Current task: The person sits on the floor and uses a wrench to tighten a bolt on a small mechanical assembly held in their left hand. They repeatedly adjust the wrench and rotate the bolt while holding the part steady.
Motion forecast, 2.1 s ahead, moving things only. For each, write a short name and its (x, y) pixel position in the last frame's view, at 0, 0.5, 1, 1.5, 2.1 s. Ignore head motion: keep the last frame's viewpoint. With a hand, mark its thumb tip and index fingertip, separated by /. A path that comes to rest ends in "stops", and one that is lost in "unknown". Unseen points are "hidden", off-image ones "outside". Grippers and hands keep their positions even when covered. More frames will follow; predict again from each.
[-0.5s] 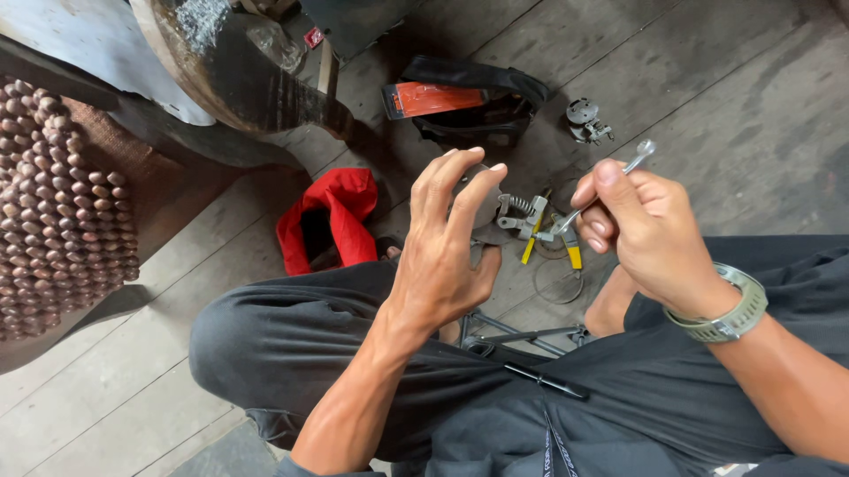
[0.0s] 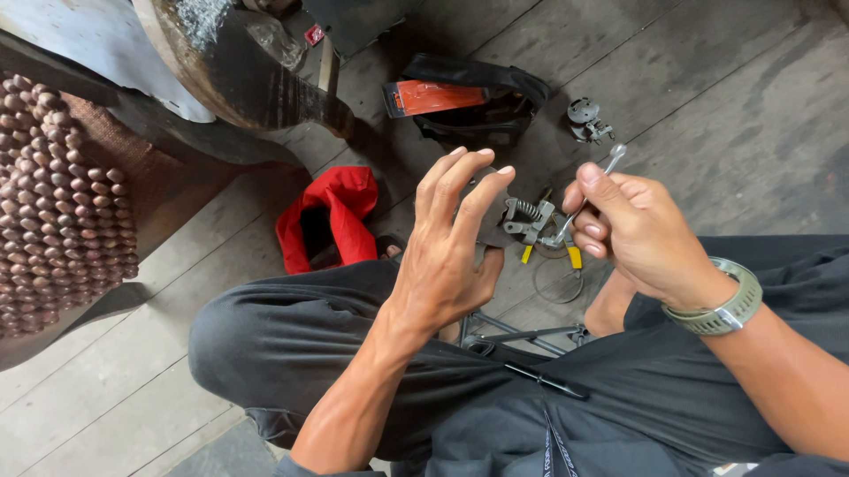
silver metal wrench: (586, 197) (561, 329) (601, 195) (568, 280) (605, 194)
metal mechanical assembly with spring: (507, 220) (491, 204) (504, 212) (496, 209) (507, 218)
left hand: (477, 251)/(506, 176) (479, 238)/(483, 162) (481, 247)/(500, 171) (482, 244)/(488, 163) (483, 249)/(505, 174)
right hand: (583, 168)/(570, 211) (532, 342)/(528, 318) (602, 168)/(581, 209) (544, 285)/(545, 282) (604, 163)/(586, 207)

